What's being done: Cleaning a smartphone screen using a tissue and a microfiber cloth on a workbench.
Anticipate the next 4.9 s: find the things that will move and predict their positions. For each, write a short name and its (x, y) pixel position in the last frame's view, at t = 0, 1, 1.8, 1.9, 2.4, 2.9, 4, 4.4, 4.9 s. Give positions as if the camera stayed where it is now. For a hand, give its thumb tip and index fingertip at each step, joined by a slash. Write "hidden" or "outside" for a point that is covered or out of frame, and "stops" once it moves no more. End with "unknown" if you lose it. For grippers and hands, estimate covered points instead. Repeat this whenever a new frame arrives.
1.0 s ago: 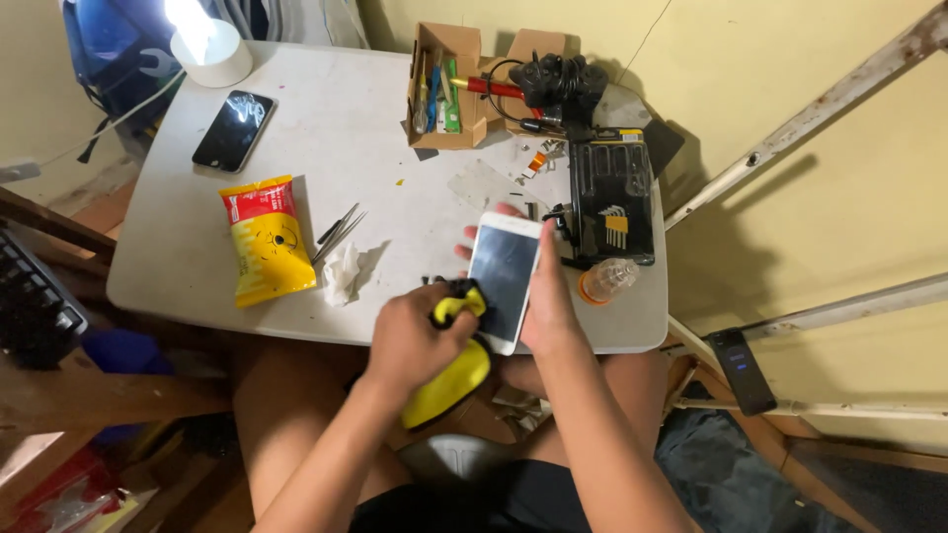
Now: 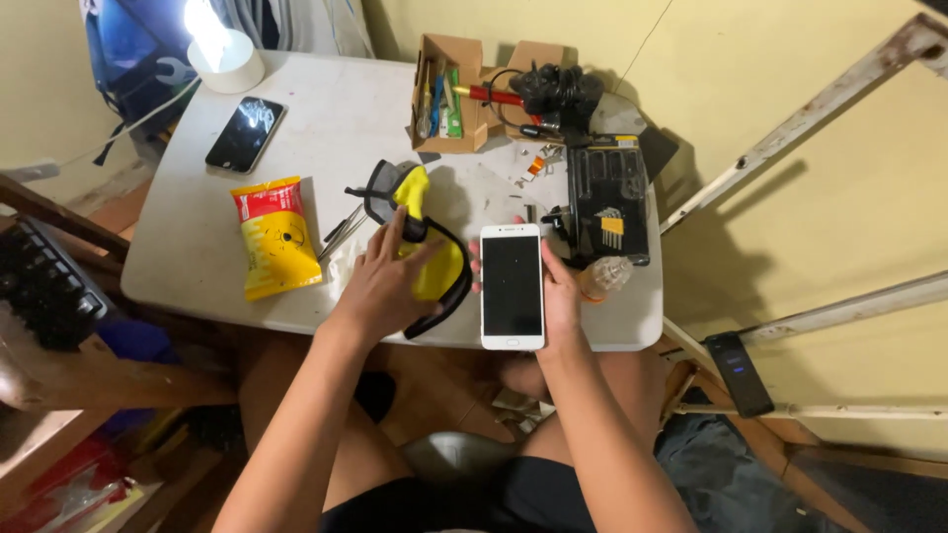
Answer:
white smartphone: (511, 287) (496, 277) (490, 283) (488, 282) (491, 282) (495, 271) (501, 277) stops
yellow and black microfiber cloth: (425, 252) (443, 273) (436, 258) (451, 248) (441, 275) (436, 250) stops
left hand: (444, 313)/(443, 244) (510, 336)/(485, 341) (475, 272)/(457, 295) (477, 234)/(467, 248) (497, 320)/(478, 323) (513, 299)/(490, 301) (505, 301)/(478, 320) (489, 268)/(484, 287) (518, 285)/(517, 279)
right hand: (539, 240)/(509, 219) (522, 241)/(498, 218) (522, 236)/(490, 224) (514, 240)/(478, 234) (516, 239)/(493, 218) (526, 241)/(483, 235) (539, 240)/(486, 229) (533, 244)/(488, 230) (544, 244)/(506, 227)

